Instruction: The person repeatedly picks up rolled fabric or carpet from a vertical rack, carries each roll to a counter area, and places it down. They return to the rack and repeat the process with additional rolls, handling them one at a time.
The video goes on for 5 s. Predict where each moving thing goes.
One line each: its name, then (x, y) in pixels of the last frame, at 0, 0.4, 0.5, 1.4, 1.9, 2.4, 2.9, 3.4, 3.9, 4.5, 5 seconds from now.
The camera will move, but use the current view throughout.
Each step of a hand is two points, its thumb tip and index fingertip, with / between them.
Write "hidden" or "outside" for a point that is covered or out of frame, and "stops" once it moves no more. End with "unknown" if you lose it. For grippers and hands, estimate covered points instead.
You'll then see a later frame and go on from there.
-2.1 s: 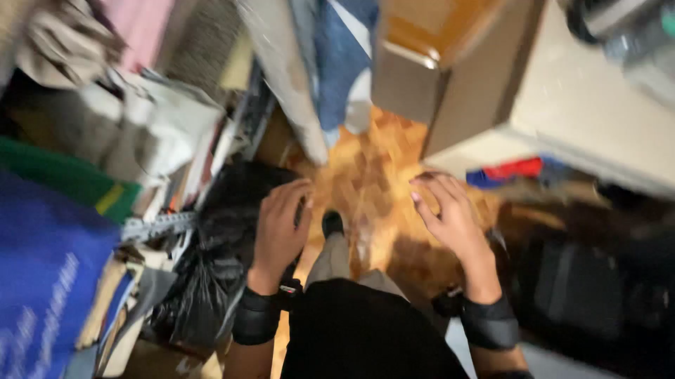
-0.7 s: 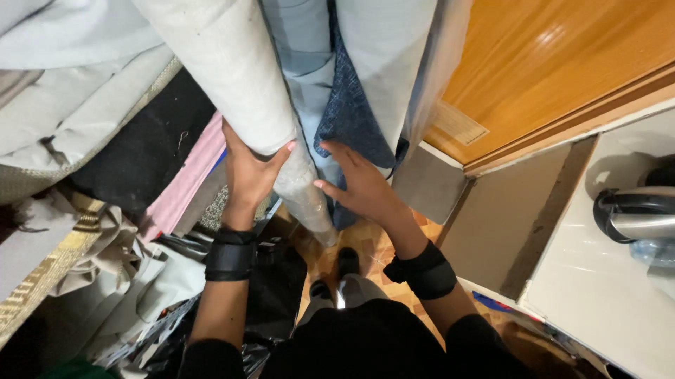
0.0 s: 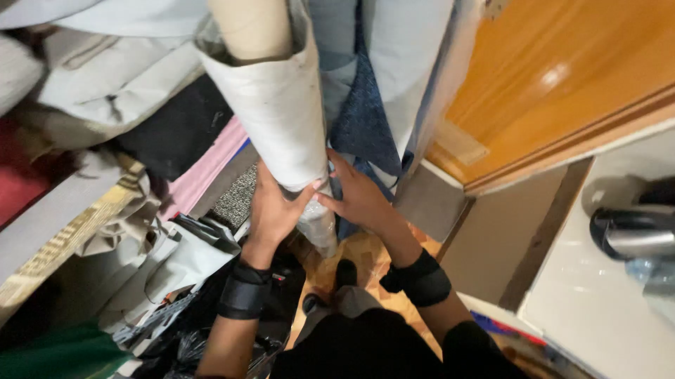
off-white fabric roll: (290, 153) (293, 133) (283, 110) (283, 110) (283, 110) (283, 110) (287, 113) (290, 106) (334, 142) (477, 252) outside
left hand: (318, 183)/(275, 149) (298, 212)/(262, 177) (283, 230)/(254, 204) (286, 311)/(269, 293) (334, 247)/(320, 225) (322, 202)/(303, 176) (292, 169)/(272, 134) (283, 184)/(277, 142) (305, 219)/(312, 189) (381, 263)/(398, 246) (499, 358)/(522, 345)
right hand: (315, 199)/(327, 149) (313, 190)/(329, 143) (314, 187)/(325, 150) (338, 226)/(343, 191) (363, 203)/(369, 173) (359, 180)/(362, 151) (313, 157)/(323, 114) (291, 149)/(319, 94) (321, 183)/(352, 123) (426, 259)/(449, 243) (529, 365)/(567, 359)

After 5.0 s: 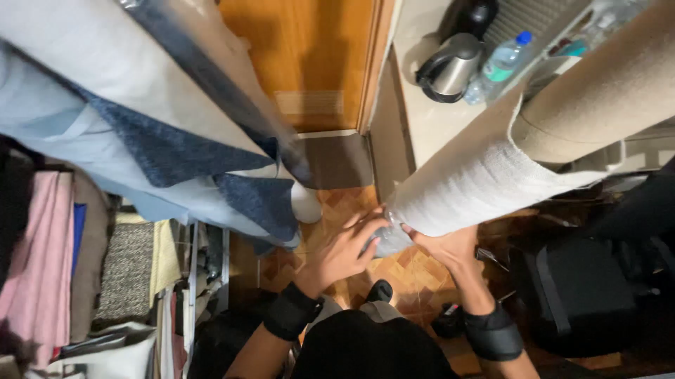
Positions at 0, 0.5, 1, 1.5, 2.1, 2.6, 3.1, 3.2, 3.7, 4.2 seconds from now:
off-white fabric roll: (448, 195) (580, 221) (658, 219) (658, 211) (649, 169) (653, 155) outside outside outside outside
left hand: (379, 239)/(387, 217) (487, 245)/(502, 227) (505, 206)/(523, 192) (503, 168)/(517, 155) (520, 172)/(526, 158) (513, 173)/(521, 157) (514, 184)/(518, 171) (518, 183)/(521, 171) (528, 181)/(533, 169) (579, 176)/(590, 165)
right hand: (405, 226)/(427, 200) (531, 238)/(564, 212) (621, 233)/(661, 231) (655, 221)/(661, 244) (636, 176)/(642, 175) (646, 162)/(657, 163) (651, 151)/outside (651, 150)/outside outside (657, 157)/outside

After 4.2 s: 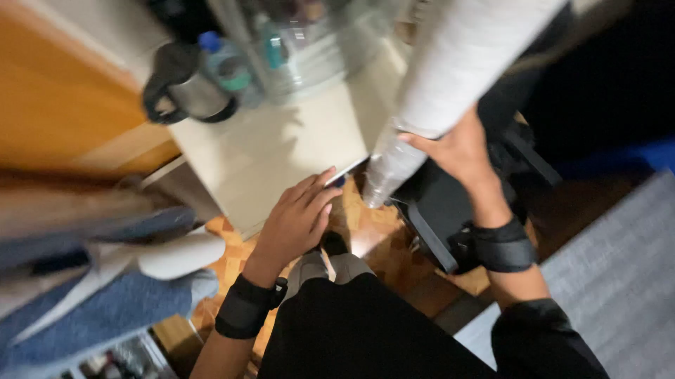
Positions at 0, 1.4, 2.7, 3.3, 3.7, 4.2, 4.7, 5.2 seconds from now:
off-white fabric roll: (438, 95) (387, 98) (388, 91) (398, 99) (366, 104) (331, 124) (334, 122) (366, 126)
black office chair: (454, 200) (520, 143) (550, 129) (543, 133) (540, 139) (559, 134) (578, 131) (590, 112)
left hand: (329, 207)/(335, 190) (416, 149)/(405, 114) (426, 144)/(417, 107) (412, 145)/(415, 121) (417, 158)/(422, 133) (344, 165)/(349, 144) (338, 162)/(344, 138) (403, 183)/(402, 153)
right hand: (403, 138)/(445, 84) (422, 160)/(432, 132) (457, 180)/(462, 156) (462, 171)/(475, 146) (469, 152)/(484, 136) (489, 154)/(503, 135) (508, 147)/(527, 129) (515, 139)/(531, 122)

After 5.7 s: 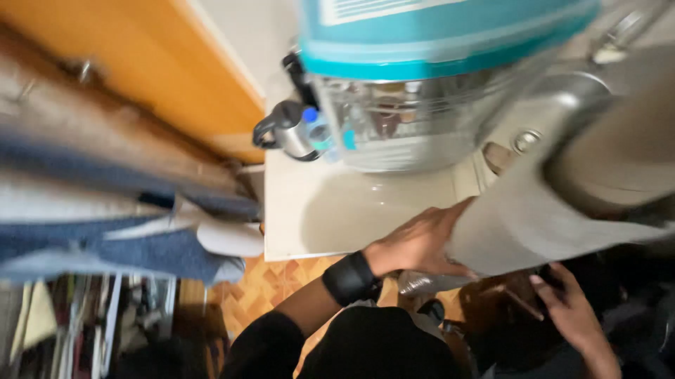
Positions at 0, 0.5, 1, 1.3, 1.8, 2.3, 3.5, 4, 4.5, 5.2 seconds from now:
off-white fabric roll: (501, 232) (533, 209) (612, 211) (626, 204) (617, 179) (601, 167) hidden hidden hidden hidden
left hand: (471, 277)/(474, 189) (511, 282)/(508, 198) (617, 303)/(604, 198) (654, 305)/(630, 191) (640, 260)/(598, 188) (597, 236)/(583, 180) (167, 319)/(155, 308) (63, 320)/(56, 314) (3, 282)/outside outside
right hand: (538, 280)/(552, 267) (521, 261)/(540, 236) (617, 268)/(640, 248) (650, 264)/(668, 246) (622, 242)/(642, 210) (630, 231)/(669, 203) (291, 245)/(288, 233) (110, 231)/(109, 216) (2, 190)/outside outside

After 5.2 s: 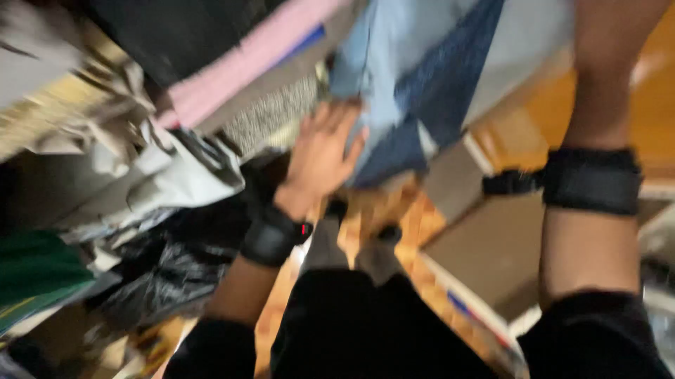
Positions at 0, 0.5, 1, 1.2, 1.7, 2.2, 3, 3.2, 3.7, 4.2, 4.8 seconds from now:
light blue fabric roll: (406, 53) (420, 18) (428, 95) (431, 123) (479, 262) (514, 308) outside outside outside outside outside
left hand: (362, 134)/(360, 108) (373, 113)/(375, 81) (344, 147)/(319, 91) (378, 189)/(352, 107) (397, 243)/(425, 191) (390, 222)/(400, 205) outside outside outside outside outside
right hand: (540, 31)/outside outside unknown

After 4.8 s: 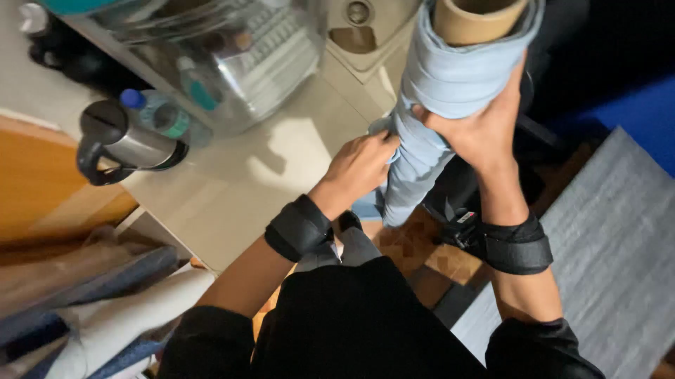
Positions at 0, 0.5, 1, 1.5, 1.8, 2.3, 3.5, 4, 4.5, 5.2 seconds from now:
light blue fabric roll: (432, 121) (394, 52) (390, 56) (391, 56) stops
dark blue fabric roll with pale backing: (105, 332) (105, 332) (105, 332) (105, 332) (105, 332) (105, 332) (105, 332) outside outside outside
left hand: (385, 159)/(393, 144) (370, 114)/(371, 86) (353, 128)/(340, 119) (311, 146)/(299, 126) (240, 195)/(225, 184) outside outside outside outside outside
right hand: (415, 112)/(490, 42) (369, 22)/outside (379, 32)/outside (394, 42)/outside (303, 97)/(293, 84) (78, 357)/(53, 367) outside outside outside outside

